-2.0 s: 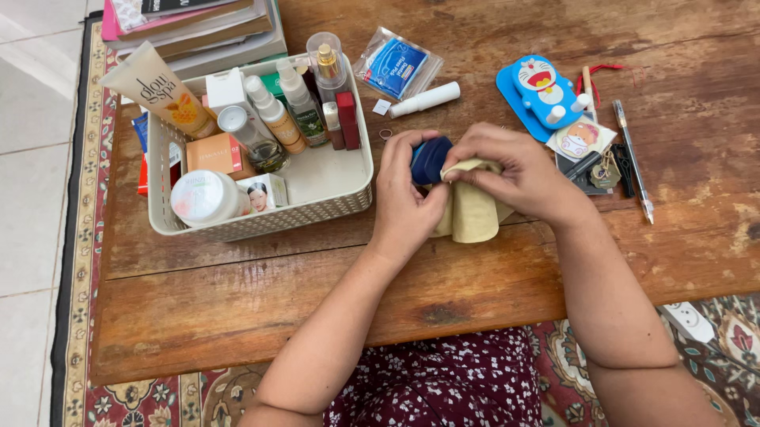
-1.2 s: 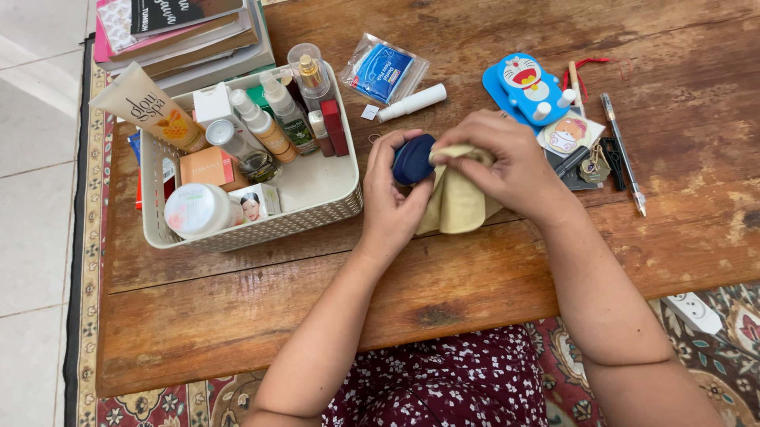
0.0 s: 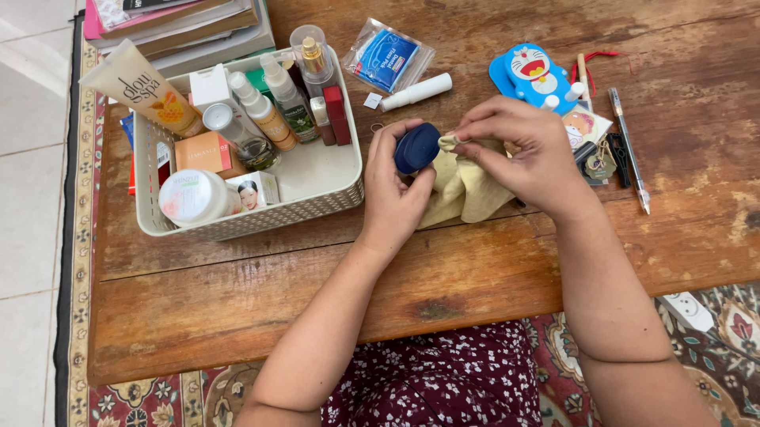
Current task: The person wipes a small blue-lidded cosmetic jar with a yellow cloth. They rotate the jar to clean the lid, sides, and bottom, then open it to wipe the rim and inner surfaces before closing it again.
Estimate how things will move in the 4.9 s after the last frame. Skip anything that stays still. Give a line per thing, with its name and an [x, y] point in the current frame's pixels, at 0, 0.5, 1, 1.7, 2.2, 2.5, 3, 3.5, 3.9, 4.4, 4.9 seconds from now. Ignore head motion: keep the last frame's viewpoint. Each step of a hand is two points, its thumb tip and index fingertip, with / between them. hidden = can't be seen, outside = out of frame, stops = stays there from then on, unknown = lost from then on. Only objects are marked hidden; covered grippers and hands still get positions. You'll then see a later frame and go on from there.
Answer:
small blue-lidded cosmetic jar: [417, 149] [416, 149] [419, 154] [424, 158] [422, 159] [425, 160] [423, 154] [423, 155] [417, 151] [421, 165] [429, 164]
yellow cloth: [463, 187] [455, 186] [455, 187] [456, 190] [453, 193] [456, 193] [478, 167] [459, 190] [450, 200] [453, 192] [475, 184]
left hand: [426, 167]/[418, 124] [427, 167]/[417, 124] [425, 172]/[414, 129] [427, 176]/[418, 133] [425, 174]/[416, 131] [428, 178]/[419, 134] [431, 172]/[421, 126] [433, 173]/[422, 127] [426, 171]/[416, 122] [435, 177]/[424, 132] [438, 180]/[432, 133]
right hand: [464, 149]/[459, 133] [461, 146]/[455, 132] [466, 153]/[451, 140] [459, 158]/[455, 148] [456, 173]/[443, 164] [459, 169]/[446, 157] [485, 115]/[489, 108] [446, 137]/[445, 124] [432, 155]/[430, 140] [434, 158]/[433, 145] [455, 130]/[453, 119]

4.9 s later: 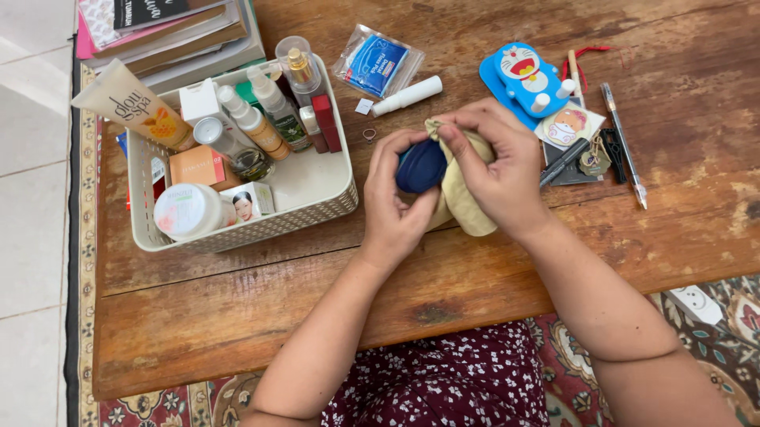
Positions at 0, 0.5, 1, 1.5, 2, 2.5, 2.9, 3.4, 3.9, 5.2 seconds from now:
small blue-lidded cosmetic jar: [420, 167] [419, 166] [414, 159] [412, 156] [426, 155] [421, 149] [428, 156] [440, 170] [423, 168] [412, 172]
yellow cloth: [463, 187] [453, 196] [461, 165] [483, 163] [483, 164] [453, 182] [459, 194] [488, 152] [470, 188] [448, 153]
left hand: [430, 183]/[422, 137] [427, 184]/[417, 136] [436, 183]/[412, 128] [447, 167]/[421, 121] [429, 154]/[422, 116] [432, 163]/[410, 114] [450, 174]/[430, 122] [423, 166]/[451, 125] [400, 165]/[433, 121] [391, 144]/[409, 137]
right hand: [444, 133]/[442, 122] [434, 144]/[432, 128] [407, 213]/[401, 201] [529, 85]/[528, 74] [536, 79]/[533, 67] [469, 131]/[479, 119] [457, 128]/[462, 121] [512, 71]/[515, 62] [467, 127]/[476, 105] [472, 139]/[472, 134]

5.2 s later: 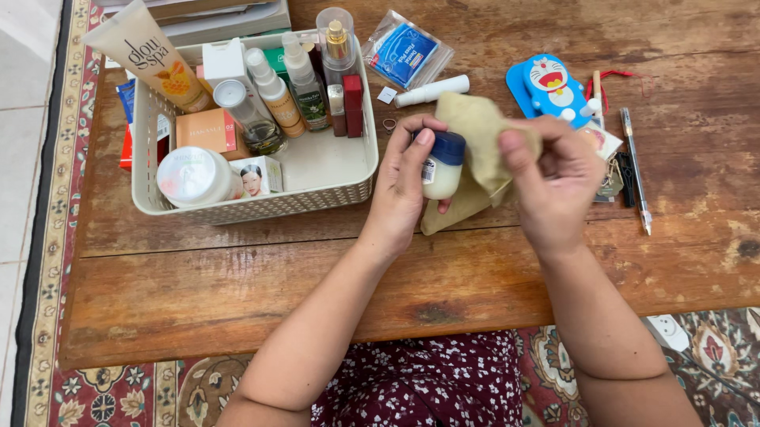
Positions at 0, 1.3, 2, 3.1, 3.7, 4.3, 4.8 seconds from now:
small blue-lidded cosmetic jar: [442, 165] [444, 171] [445, 176] [458, 183] [446, 176] [456, 183] [455, 193]
yellow cloth: [482, 149] [475, 172] [456, 160] [466, 152] [487, 155] [474, 157] [469, 168]
left hand: [426, 132]/[442, 128] [425, 133]/[448, 141] [418, 137]/[441, 142] [443, 153]/[450, 150] [423, 139]/[458, 144] [426, 145]/[453, 155] [434, 154]/[451, 149]
right hand: [512, 139]/[510, 134] [474, 158]/[487, 151] [472, 177]/[450, 154] [463, 155]/[456, 133] [519, 122]/[512, 112] [477, 150]/[473, 140] [453, 175]/[454, 157]

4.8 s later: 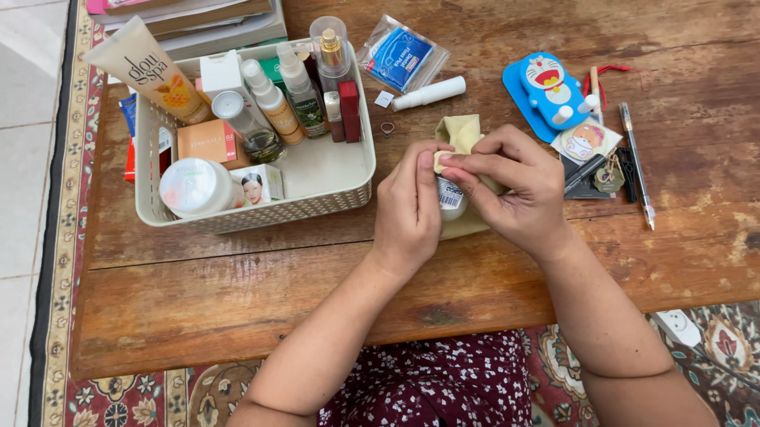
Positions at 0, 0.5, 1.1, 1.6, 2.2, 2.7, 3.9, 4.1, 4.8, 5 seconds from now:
small blue-lidded cosmetic jar: [450, 193] [461, 195] [449, 187] [480, 209] [453, 188] [444, 172] [454, 160] [450, 162] [462, 169] [462, 172]
yellow cloth: [464, 168] [473, 171] [481, 176] [471, 163] [483, 174] [489, 183] [499, 158] [486, 172] [486, 190] [486, 194]
left hand: [428, 155]/[445, 150] [443, 163]/[454, 155] [431, 157]/[448, 154] [461, 186]/[471, 134] [420, 154]/[421, 123] [411, 148]/[418, 128] [482, 176]/[460, 137] [481, 181]/[461, 137] [479, 187]/[461, 146] [491, 187]/[477, 155]
right hand: [449, 176]/[448, 158] [463, 187]/[458, 169] [483, 204]/[472, 187] [472, 173]/[469, 163] [496, 210]/[480, 195] [495, 141]/[493, 133] [527, 109]/[533, 86] [485, 163]/[488, 138] [478, 140]/[468, 133] [476, 144]/[470, 135]

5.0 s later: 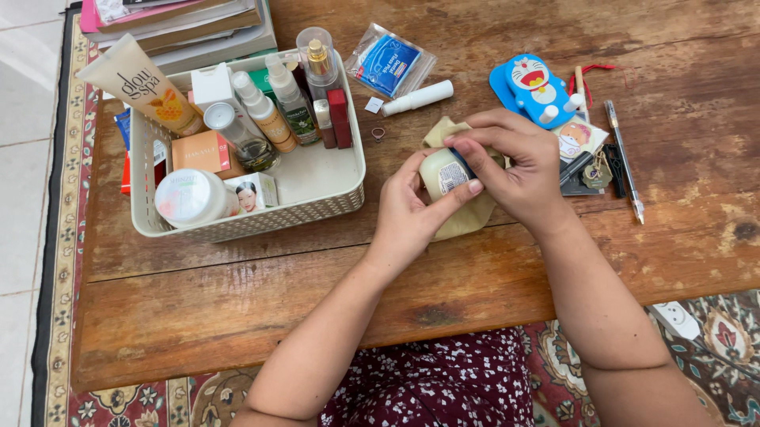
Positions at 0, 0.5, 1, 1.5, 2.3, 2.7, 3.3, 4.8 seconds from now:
small blue-lidded cosmetic jar: [448, 173] [449, 168] [436, 160] [439, 176] [438, 173] [464, 176] [441, 184] [450, 162]
yellow cloth: [471, 193] [477, 188] [473, 176] [464, 182] [461, 169] [478, 148] [462, 172] [485, 152]
left hand: [475, 186]/[462, 156] [474, 182]/[458, 148] [463, 173]/[443, 133] [473, 194]/[446, 141] [463, 193]/[443, 136] [485, 199]/[467, 153] [424, 156]/[436, 133] [478, 181]/[446, 141]
right hand: [459, 145]/[453, 136] [491, 146]/[480, 138] [493, 130]/[504, 111] [467, 149]/[434, 134] [453, 170]/[432, 128] [504, 109]/[447, 123] [445, 167]/[425, 142] [516, 113]/[470, 99]

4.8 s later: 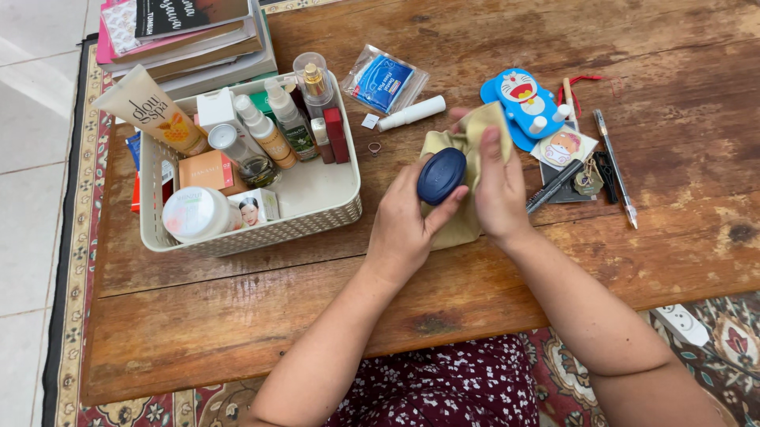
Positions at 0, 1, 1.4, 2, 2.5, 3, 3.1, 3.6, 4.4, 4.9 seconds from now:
small blue-lidded cosmetic jar: [441, 177] [429, 157] [425, 163] [409, 154] [419, 165] [416, 163] stops
yellow cloth: [473, 166] [469, 174] [462, 178] [418, 185] [441, 188] [440, 189] [433, 194] [433, 195] [428, 198] [427, 204]
left hand: [467, 193]/[436, 157] [445, 173]/[436, 132] [440, 176]/[432, 145] [427, 160]/[414, 139] [434, 173]/[430, 149] [427, 174]/[424, 147] [423, 174]/[414, 146] [422, 174]/[415, 142] [433, 168]/[424, 141] [436, 166]/[425, 144]
right hand: [499, 130]/[458, 118] [527, 112]/[487, 104] [500, 114]/[467, 113] [403, 185]/[399, 172] [426, 148]/[429, 137] [431, 147]/[436, 139] [418, 163]/[418, 151] [428, 158]/[424, 144] [422, 173]/[418, 157] [424, 188]/[413, 171]

